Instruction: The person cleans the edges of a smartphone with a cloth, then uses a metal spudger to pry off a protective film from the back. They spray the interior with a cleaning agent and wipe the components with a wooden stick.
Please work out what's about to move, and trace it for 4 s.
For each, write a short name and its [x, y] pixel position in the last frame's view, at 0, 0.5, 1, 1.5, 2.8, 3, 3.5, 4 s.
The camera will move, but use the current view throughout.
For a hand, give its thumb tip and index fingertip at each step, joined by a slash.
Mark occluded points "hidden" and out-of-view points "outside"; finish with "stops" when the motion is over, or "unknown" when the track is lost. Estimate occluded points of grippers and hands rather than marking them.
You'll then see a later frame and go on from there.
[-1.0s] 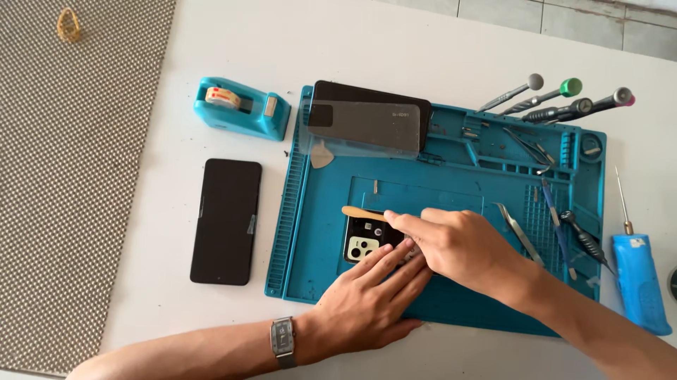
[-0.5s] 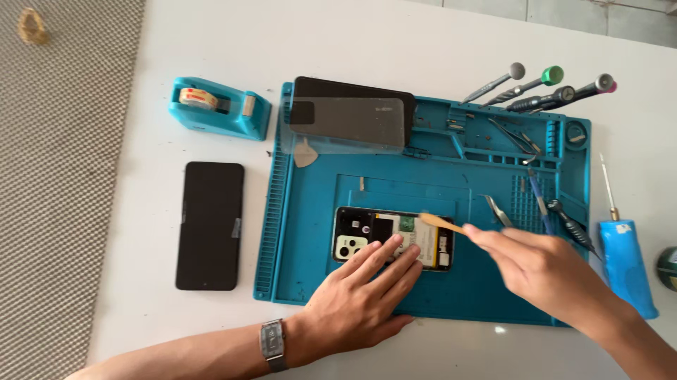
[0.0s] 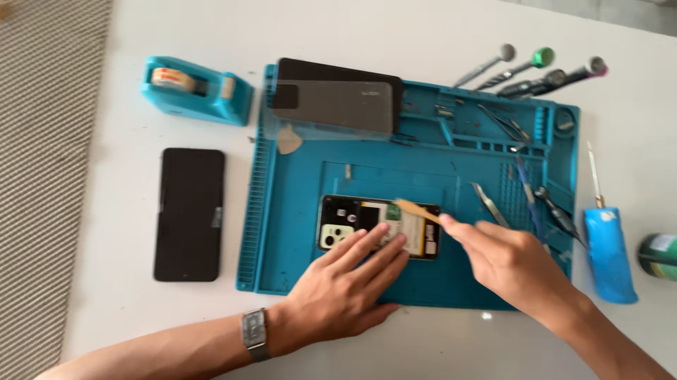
wooden-handled brush: [423, 213] [451, 216] [455, 224] [453, 282] [343, 260] [369, 264] [371, 272] [362, 270]
left hand: [396, 310]/[401, 257] [400, 305]/[404, 257] [397, 305]/[403, 258] [394, 299]/[395, 256] [305, 268]/[336, 179] [298, 275]/[332, 184] [307, 285]/[329, 197] [311, 278]/[330, 203]
right hand: [463, 247]/[443, 219] [479, 257]/[473, 225] [478, 265]/[473, 239] [487, 316]/[471, 285] [394, 280]/[366, 255] [411, 284]/[380, 255] [419, 295]/[383, 263] [405, 296]/[375, 265]

